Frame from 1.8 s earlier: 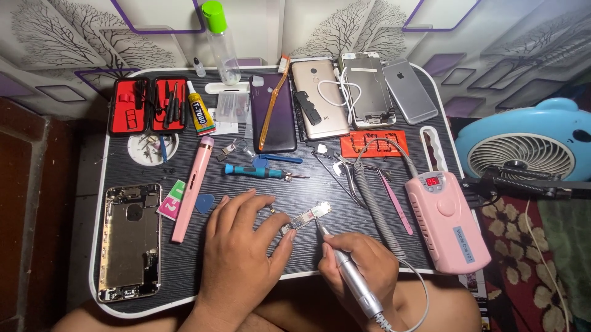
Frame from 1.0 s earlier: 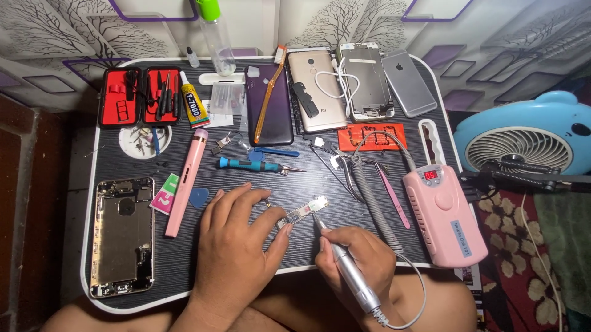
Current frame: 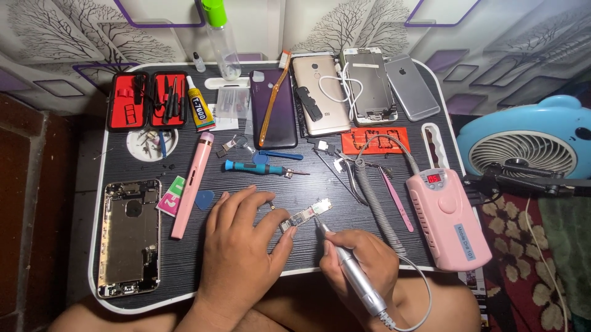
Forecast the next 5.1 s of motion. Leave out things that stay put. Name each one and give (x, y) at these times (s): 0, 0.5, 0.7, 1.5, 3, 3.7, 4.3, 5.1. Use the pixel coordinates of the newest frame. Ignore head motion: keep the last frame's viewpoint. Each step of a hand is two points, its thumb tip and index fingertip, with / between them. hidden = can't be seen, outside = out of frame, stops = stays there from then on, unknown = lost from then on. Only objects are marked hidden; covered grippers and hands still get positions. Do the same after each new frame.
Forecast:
silver rotary drill handpiece: (354, 271) (368, 298) (372, 300) (350, 273) (406, 273) (394, 286) (376, 266) (367, 258)
small phone logic board: (303, 216) (329, 232) (329, 232) (329, 232) (345, 234) (338, 235) (328, 215) (312, 214)
left hand: (293, 229)/(287, 213) (352, 275)/(353, 297) (367, 280)/(359, 307) (345, 263)/(356, 257) (334, 260)/(335, 245) (337, 246)/(337, 225) (319, 226)/(324, 215) (307, 223)/(309, 203)
right hand: (329, 243)/(330, 241) (349, 324)/(378, 274) (352, 318)/(383, 272) (456, 308)/(492, 288) (401, 283)/(395, 234) (369, 266)/(375, 253) (352, 245)/(357, 236) (341, 237)/(343, 227)

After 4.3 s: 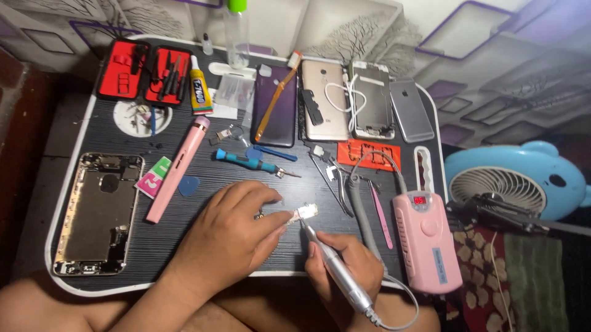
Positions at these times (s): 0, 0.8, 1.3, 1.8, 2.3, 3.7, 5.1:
silver rotary drill handpiece: (336, 270) (326, 263) stops
small phone logic board: (292, 217) (275, 214) stops
left hand: (281, 228)/(287, 216) (269, 223)/(273, 204) stops
right hand: (314, 248)/(320, 240) (302, 240)/(306, 229) stops

